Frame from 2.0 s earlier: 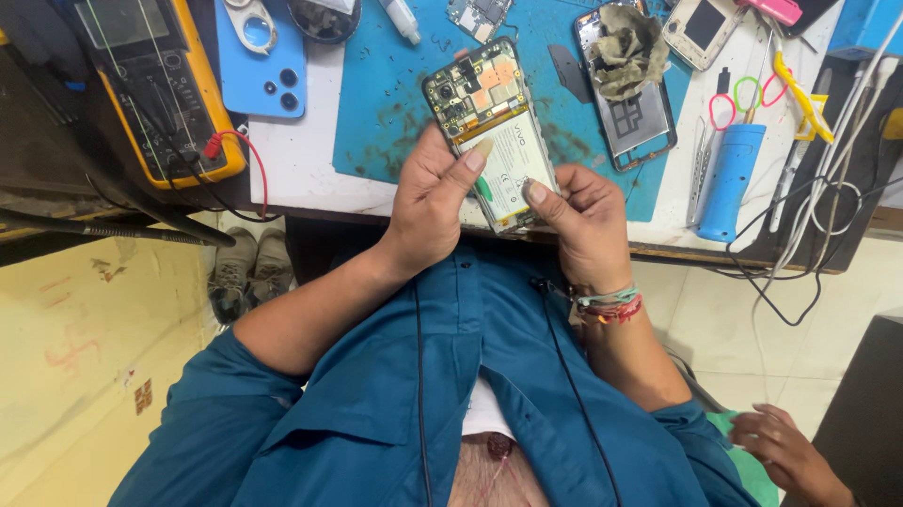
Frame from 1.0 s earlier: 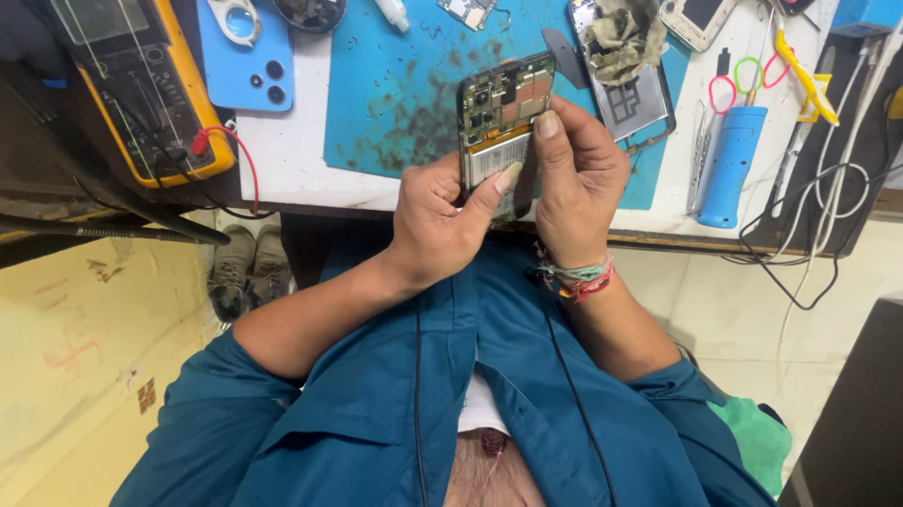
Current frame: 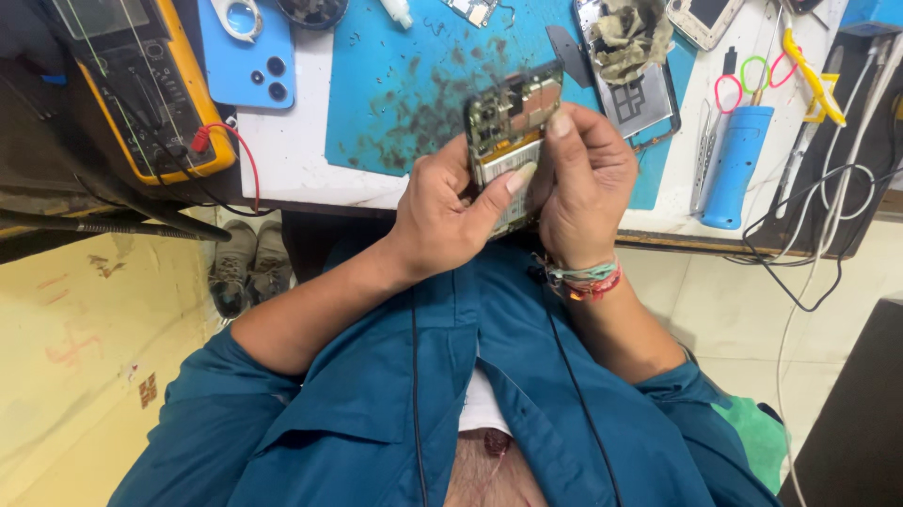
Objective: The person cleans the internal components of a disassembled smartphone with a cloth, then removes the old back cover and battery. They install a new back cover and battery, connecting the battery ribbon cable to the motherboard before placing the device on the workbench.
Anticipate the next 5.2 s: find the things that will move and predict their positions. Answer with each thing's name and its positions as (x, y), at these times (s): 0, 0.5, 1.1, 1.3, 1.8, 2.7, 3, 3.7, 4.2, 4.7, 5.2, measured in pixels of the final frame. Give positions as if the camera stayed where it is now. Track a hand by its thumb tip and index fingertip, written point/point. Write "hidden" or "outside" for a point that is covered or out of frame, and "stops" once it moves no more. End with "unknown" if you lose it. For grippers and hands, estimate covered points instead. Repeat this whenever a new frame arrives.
opened Vivo smartphone: (511, 146) (524, 150) (492, 133) (465, 145) (452, 148) (464, 173) stops
left hand: (518, 176)/(521, 153) (524, 183)/(529, 137) (426, 162)/(469, 102) (463, 148)/(488, 120) (443, 145)/(464, 139) (465, 162)/(476, 162) (465, 159)/(478, 159) (466, 159)/(477, 157) stops
right hand: (569, 120)/(549, 107) (563, 124)/(553, 113) (530, 184)/(498, 176) (509, 191)/(466, 189) (486, 207)/(496, 185) (504, 200)/(502, 192) stops

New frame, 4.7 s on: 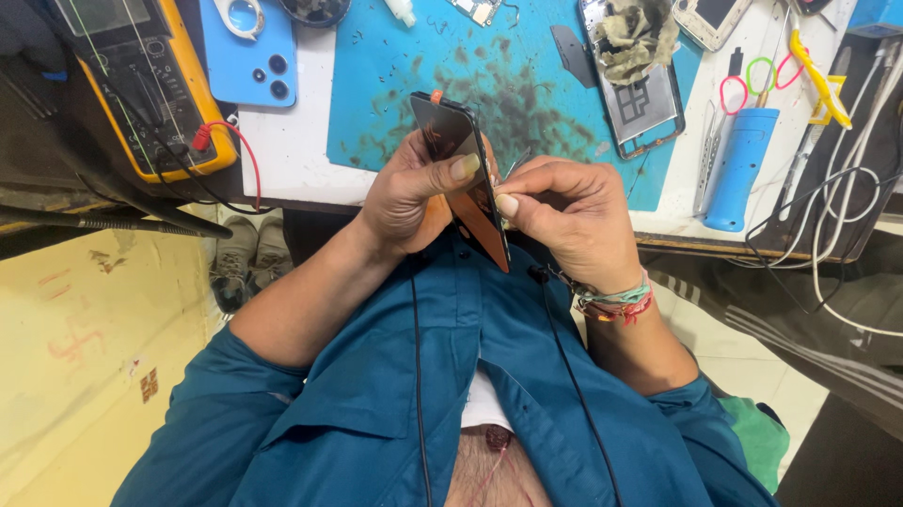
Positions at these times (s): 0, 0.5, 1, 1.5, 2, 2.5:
opened Vivo smartphone: (463, 179) (464, 178) (464, 178) (469, 156) (510, 130) (516, 127)
left hand: (468, 166)/(475, 162) (469, 166)/(477, 159) (471, 167)/(478, 161) (479, 137)/(483, 127) (453, 132)/(480, 115) (468, 156)/(487, 136)
right hand: (507, 204)/(502, 195) (508, 203)/(503, 194) (508, 203)/(503, 194) (517, 184)/(511, 169) (528, 174)/(520, 157) (531, 173)/(523, 153)

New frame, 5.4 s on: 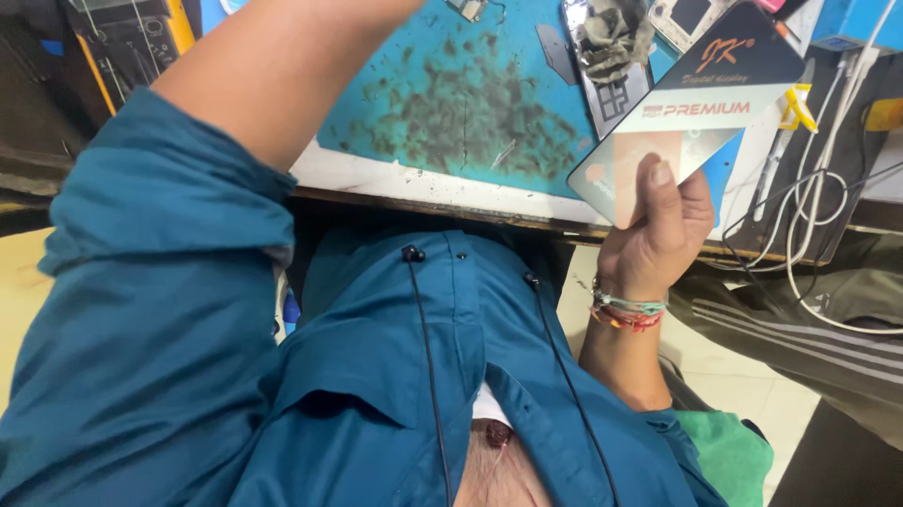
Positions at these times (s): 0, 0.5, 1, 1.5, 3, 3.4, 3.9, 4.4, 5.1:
opened Vivo smartphone: (684, 120) (658, 108) (695, 104) (561, 81) (490, 126) (490, 119) (492, 108) stops
orange and white display packaging card: hidden hidden (416, 96) (453, 122) (500, 71) stops
small black speaker module: hidden hidden hidden hidden (601, 44) (620, 50) (543, 127) (533, 128) (610, 100)
right hand: (657, 170)/(659, 137) (641, 157)/(636, 138) (664, 148)/(659, 129) (576, 134)/(591, 118) (651, 63)/(663, 45) (642, 63)/(654, 54) (554, 140)/(563, 137) (559, 137)/(568, 118) (643, 94)/(647, 88)

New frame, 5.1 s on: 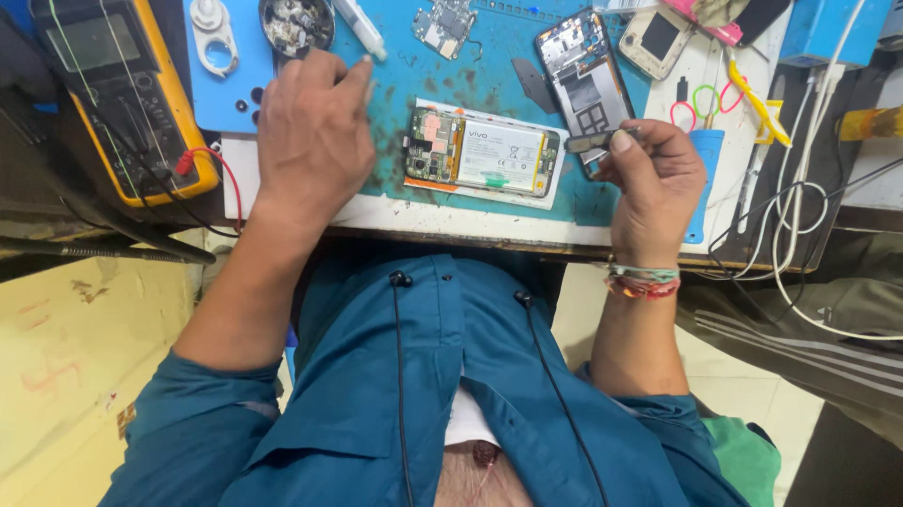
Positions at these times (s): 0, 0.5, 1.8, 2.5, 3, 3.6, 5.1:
empty black and silver phone frame: (588, 89) (588, 89) (588, 89) (588, 89) (588, 89) (605, 93) (475, 100)
small black speaker module: (593, 141) (554, 153) (545, 166) (547, 164) (548, 160) (548, 160) hidden
left hand: (365, 95)/(369, 60) (512, 199)/(515, 181) (513, 211)/(536, 189) (518, 221)/(541, 193) (527, 226)/(543, 200) (408, 193)/(411, 177) (390, 77)/(442, 67)
right hand: (622, 136)/(625, 129) (560, 163)/(566, 141) (549, 163)/(557, 142) (557, 182)/(549, 139) (598, 130)/(619, 109) (622, 113)/(619, 112) (481, 161)/(509, 98)

